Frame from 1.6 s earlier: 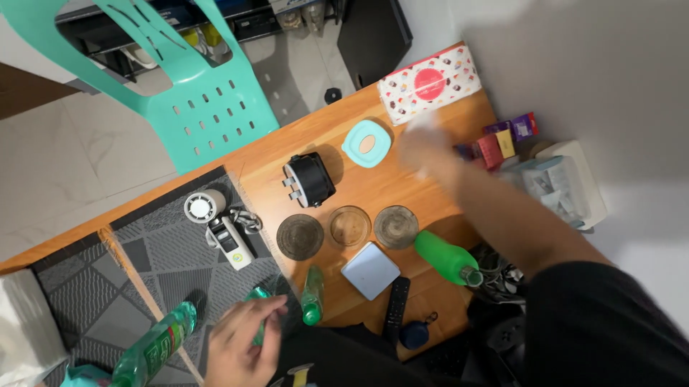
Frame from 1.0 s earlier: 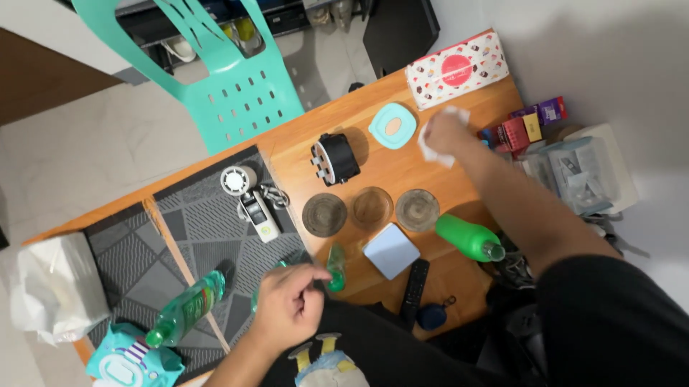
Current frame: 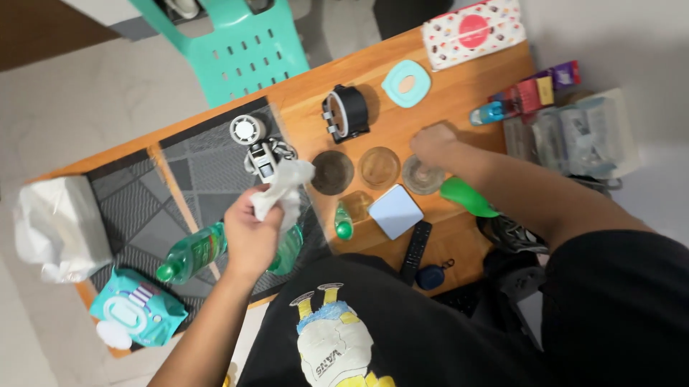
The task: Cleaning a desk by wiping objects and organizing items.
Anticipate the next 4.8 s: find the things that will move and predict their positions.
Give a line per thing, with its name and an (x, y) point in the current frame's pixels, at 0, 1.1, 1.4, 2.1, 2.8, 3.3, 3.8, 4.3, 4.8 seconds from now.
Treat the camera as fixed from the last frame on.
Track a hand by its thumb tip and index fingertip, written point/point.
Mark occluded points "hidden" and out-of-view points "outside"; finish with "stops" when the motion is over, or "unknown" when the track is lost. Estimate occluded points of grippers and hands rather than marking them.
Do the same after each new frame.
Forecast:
white wet wipe: (283, 188) (246, 246) (243, 252) (232, 242) (263, 260) (304, 251) (270, 252) (215, 228) hidden
dark round coaster: (332, 172) (323, 179) (315, 173) (360, 173) stops
grey round coaster: (423, 174) (372, 167) hidden hidden hidden hidden hidden hidden hidden
opaque bright green bottle: (467, 197) (467, 197) (467, 197) (467, 197) (460, 204) (533, 27) (544, 40) (555, 26) (555, 26)
large translucent green bottle: (286, 249) (286, 249) (286, 249) (286, 249) (286, 249) (286, 249) (286, 249) (286, 249) (272, 228)
large translucent green bottle: (194, 253) (194, 253) (194, 253) (194, 253) (194, 253) (194, 253) (194, 253) (194, 253) (181, 244)
left hand: (278, 206)/(281, 190) (238, 238)/(221, 222) (233, 244)/(218, 228) (220, 232)/(207, 219) (258, 232)/(260, 232) (304, 228)/(309, 215) (256, 228)/(251, 207) (225, 227)/(231, 212) (107, 262)/(93, 257)
right hand: (425, 176)/(427, 154) (337, 189)/(294, 169) (325, 204)/(301, 161) (357, 205)/(347, 160) (472, 228)/(485, 218) (576, 25)/(594, 17) (577, 18)/(597, 17) (343, 246)/(337, 210) (236, 266)/(247, 247)

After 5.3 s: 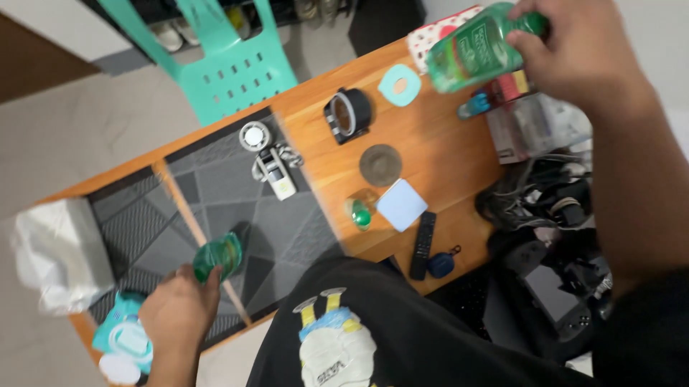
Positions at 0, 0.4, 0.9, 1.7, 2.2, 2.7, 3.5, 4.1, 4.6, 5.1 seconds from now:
large translucent green bottle: (479, 48) (492, 53) (528, 27) stops
large translucent green bottle: (217, 258) (239, 251) (339, 180) (473, 55) (496, 47) stops
small green-capped bottle: (358, 213) (358, 213) (358, 213) (359, 211) (372, 180) (457, 79) (467, 74) stops
teal wet wipes pack: (124, 335) (124, 335) (124, 335) (124, 335) (124, 335) (124, 335) (124, 335) (130, 347) (93, 357) (119, 352)
left hand: (218, 268)/(191, 283) (238, 270)/(209, 255) (375, 180)/(369, 150) (373, 230)/(369, 200) (390, 185)/(381, 179) (384, 188)/(373, 154) (201, 291)/(185, 287) (117, 352)/(96, 380) (140, 337)/(116, 356) (152, 344)/(136, 343)
right hand: (512, 39)/(518, 20) (525, 29)/(526, 24) (456, 145)/(445, 76) (473, 57)/(506, 32) (415, 173)/(405, 126) (454, 79)/(477, 58) (439, 116)/(470, 96) (222, 288)/(219, 280) (156, 331)/(154, 308) (166, 317)/(183, 292)

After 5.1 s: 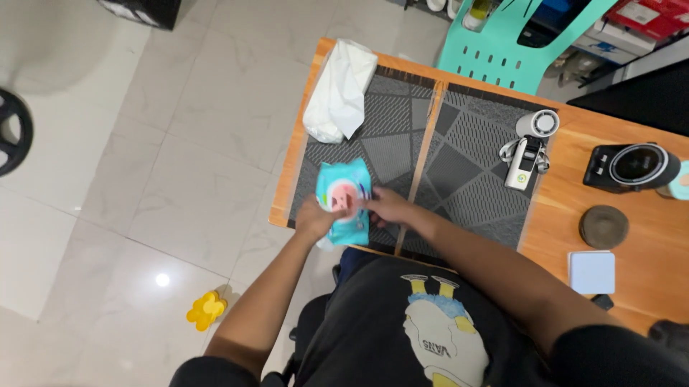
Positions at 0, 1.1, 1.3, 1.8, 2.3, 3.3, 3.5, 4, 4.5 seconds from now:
white wet wipe: hidden (347, 167) (375, 171) (524, 170) hidden hidden outside (585, 271) (514, 282)
teal wet wipes pack: (343, 201) outside outside outside outside stops
white plastic tissue pack: (339, 91) (337, 89) (358, 89) (506, 67) outside outside stops
small mint-lidded container: (679, 181) (679, 181) (679, 181) (679, 181) (679, 181) (679, 181) (679, 181) (685, 218) (517, 244)
left hand: (349, 214)/(323, 201) (350, 132)/(316, 118) (378, 140)/(345, 120) (529, 134)/(517, 113) outside outside outside (612, 251)/(602, 244) (554, 253)/(525, 253)
right hand: (359, 201)/(368, 191) outside outside outside outside outside outside outside (599, 287)/(650, 265)

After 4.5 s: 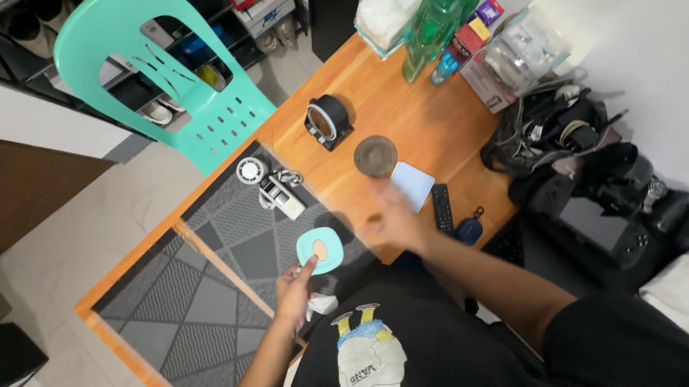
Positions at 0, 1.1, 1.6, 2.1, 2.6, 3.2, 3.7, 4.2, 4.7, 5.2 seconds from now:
white wet wipe: (320, 304) (343, 284) (355, 267) (364, 256) (360, 268) (358, 255) (360, 257) (356, 270) (313, 316) (291, 307)
dark round coaster: (376, 156) (376, 156) (376, 156) (376, 156) (373, 158) (449, 102) (460, 100) stops
small mint-lidded container: (320, 250) (343, 230) (351, 218) (365, 206) (358, 220) (359, 203) (358, 206) (348, 218) (292, 271) (280, 260)
pale blue square box: (411, 186) (449, 103) (446, 113) stops
black remote control: (442, 211) (442, 211) (442, 211) (442, 211) (442, 211) (442, 211) (441, 216) (427, 151) (420, 153) (420, 153)
left hand: (313, 257)/(316, 265) (342, 233)/(334, 240) (353, 216)/(345, 228) (368, 205)/(355, 216) (361, 221)/(350, 232) (361, 204)/(349, 215) (361, 207)/(348, 217) (347, 223)/(339, 231) (288, 278)/(285, 283) (272, 267)/(269, 272)
right hand: (363, 234)/(366, 185) (446, 122)/(465, 90) (463, 113)/(467, 99) (397, 155)/(395, 132) (373, 181)/(364, 137) (438, 121)/(455, 68) (423, 180)/(445, 153) (412, 149)/(413, 126) (253, 204)/(262, 166) (284, 214)/(288, 191)

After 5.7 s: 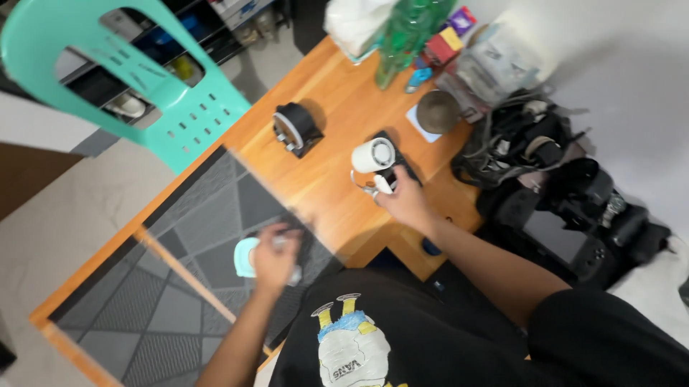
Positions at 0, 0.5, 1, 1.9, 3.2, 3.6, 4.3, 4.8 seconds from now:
white wet wipe: (289, 263) hidden hidden hidden (337, 210) (333, 219) (270, 281) (224, 327)
dark round coaster: (437, 112) (437, 112) (427, 117) (353, 105) (354, 100) stops
white handheld fan: (378, 168) (343, 205) (339, 210) (325, 214) (430, 99) (433, 95) (441, 99) (441, 99)
left hand: (297, 232)/(284, 226) (352, 203)/(353, 203) (351, 205)/(354, 205) (335, 204)/(338, 207) (353, 206)/(337, 197) (347, 211)/(335, 205) (317, 270)/(306, 261) (226, 342)/(208, 325)
right hand: (376, 191)/(384, 171) (410, 150)/(411, 108) (437, 135)/(416, 94) (337, 136)/(331, 96) (421, 113)/(444, 99) (424, 112)/(447, 95) (361, 185)/(356, 163) (243, 331)/(225, 321)

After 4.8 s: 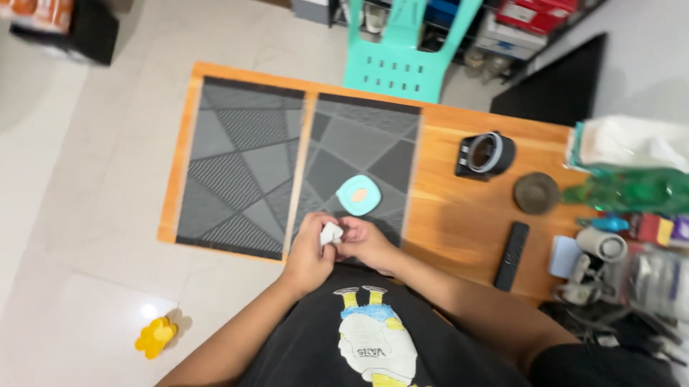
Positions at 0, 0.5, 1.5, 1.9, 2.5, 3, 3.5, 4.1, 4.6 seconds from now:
white wet wipe: (331, 233) (245, 190) (225, 176) (245, 180) (335, 200) (351, 207) (345, 217) (335, 209) (344, 171)
small mint-lidded container: (358, 195) (358, 195) (358, 195) (346, 186) (485, 249) stops
left hand: (325, 245)/(333, 223) (218, 194)/(217, 192) (216, 177)/(220, 171) (238, 168)/(241, 175) (330, 196)/(327, 193) (326, 199)/(337, 189) (328, 233)/(345, 216) (314, 222)/(320, 172) (319, 222)/(322, 170)
right hand: (334, 250)/(328, 229) (284, 169)/(278, 165) (237, 181)/(239, 181) (311, 193)/(327, 154) (362, 214)/(373, 186) (381, 196)/(389, 194) (354, 208)/(348, 205) (316, 239)/(318, 217) (332, 192)/(332, 167)

